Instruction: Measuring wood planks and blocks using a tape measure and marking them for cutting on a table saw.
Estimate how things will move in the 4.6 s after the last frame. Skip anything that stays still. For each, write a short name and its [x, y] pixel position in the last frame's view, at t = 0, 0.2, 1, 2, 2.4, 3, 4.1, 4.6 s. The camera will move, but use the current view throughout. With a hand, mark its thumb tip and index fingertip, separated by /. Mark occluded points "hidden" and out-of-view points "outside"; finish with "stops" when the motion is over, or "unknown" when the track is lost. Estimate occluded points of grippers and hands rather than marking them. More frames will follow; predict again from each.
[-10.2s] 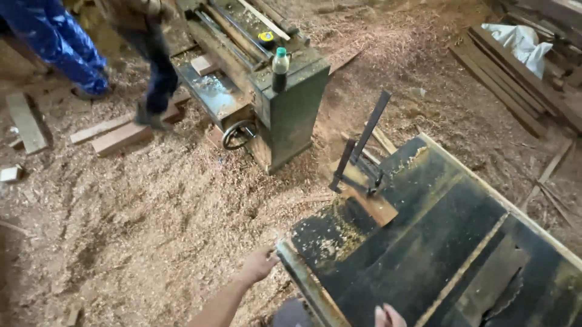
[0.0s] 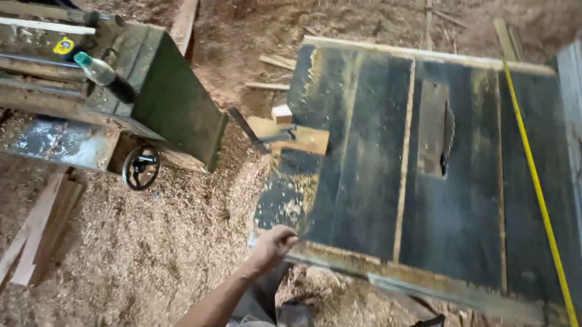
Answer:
black metal bar clamp: [258, 138] [258, 138] [257, 135] [247, 128] [249, 129] [253, 128] [251, 136] [258, 135]
left hand: [295, 240]/[295, 243] [262, 192]/[264, 190] [271, 146]/[270, 149] [264, 138]/[263, 139] [261, 142]/[263, 142] [263, 136]/[264, 136] stops

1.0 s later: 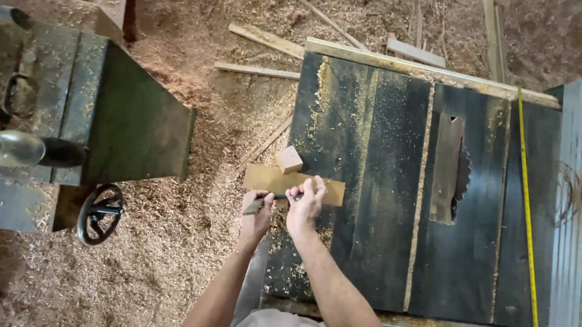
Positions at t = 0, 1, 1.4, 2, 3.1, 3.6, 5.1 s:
black metal bar clamp: [268, 199] [262, 206] [264, 207] [269, 204] [267, 215] [274, 211] [278, 209]
small pale wooden cube: [289, 160] [289, 160] [289, 160] [289, 160] [289, 160] [289, 160] outside
left hand: [277, 194]/[274, 194] [274, 197]/[271, 196] [271, 202]/[272, 200] [274, 197]/[274, 195] [276, 201]/[276, 204] [279, 201]/[279, 203] [271, 201]/[270, 211]
right hand: [310, 178]/[317, 176] [287, 179]/[296, 178] [287, 187]/[292, 192] [292, 191]/[309, 174] [284, 191]/[297, 201] [306, 201]/[295, 195] outside

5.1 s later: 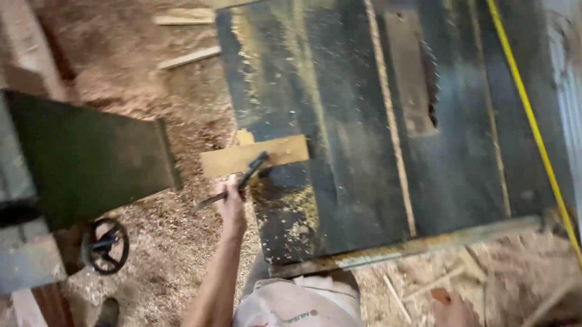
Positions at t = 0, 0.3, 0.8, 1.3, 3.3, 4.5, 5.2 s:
black metal bar clamp: [236, 184] [241, 182] [255, 172] [251, 176] [317, 321] [325, 253] [325, 218]
short tan wooden board: [255, 155] [255, 155] [255, 155] [248, 156] [436, 322] [408, 193] [408, 193]
left hand: [231, 179]/[234, 189] [234, 181]/[238, 184] [241, 182]/[240, 179] [240, 182]/[239, 181] [361, 314]/outside [349, 255]/[343, 252] [365, 210]/[362, 198]
right hand: [435, 301]/[445, 298] [414, 220]/[427, 216] [248, 151]/[270, 150] [266, 164]/[247, 148] outside outside/[395, 326] [416, 301]/[420, 302]

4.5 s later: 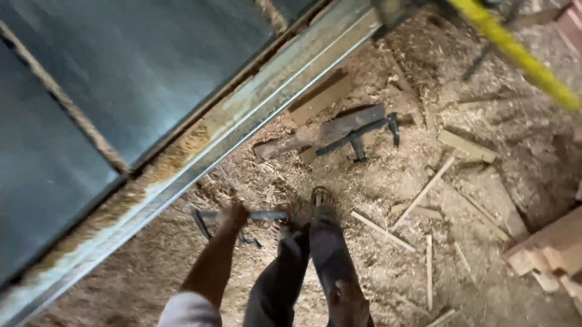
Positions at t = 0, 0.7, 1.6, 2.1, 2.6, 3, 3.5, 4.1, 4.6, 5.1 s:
black metal bar clamp: [238, 221] [233, 178] [233, 178] [233, 178] [233, 178] [233, 178] hidden hidden hidden hidden
long dark brown plank: [318, 133] [318, 133] [298, 234] outside outside [1, 278] outside outside outside outside
left hand: [246, 215]/[241, 214] [283, 144]/[270, 131] unknown
right hand: [332, 288]/[338, 282] [345, 241]/[352, 240] [405, 211]/[388, 215] outside/[368, 277] outside/[285, 279] [179, 133]/[179, 45] [100, 115]/[61, 43] outside outside outside

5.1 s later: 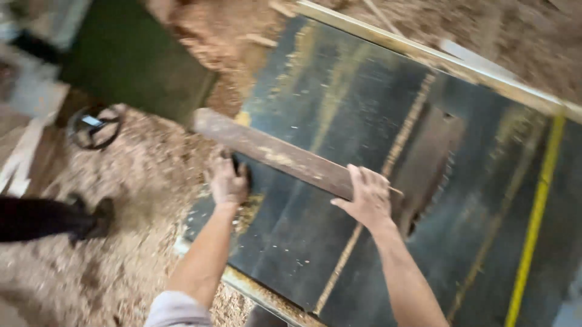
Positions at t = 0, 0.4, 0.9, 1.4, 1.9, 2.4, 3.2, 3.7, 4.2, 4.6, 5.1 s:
long dark brown plank: [293, 159] [300, 166] [301, 148] [275, 150] [274, 154] [273, 151] [287, 163] [272, 153] [272, 153] [275, 156] [263, 150]
right hand: [337, 203]/[350, 166] [337, 202]/[345, 188] [323, 200]/[347, 156] [319, 196]/[332, 161] [313, 196]/[331, 163] [310, 191]/[328, 163] [304, 193]/[321, 160] [359, 287]/[384, 278] [369, 282]/[397, 281] [313, 202]/[331, 167] [306, 195]/[323, 161]

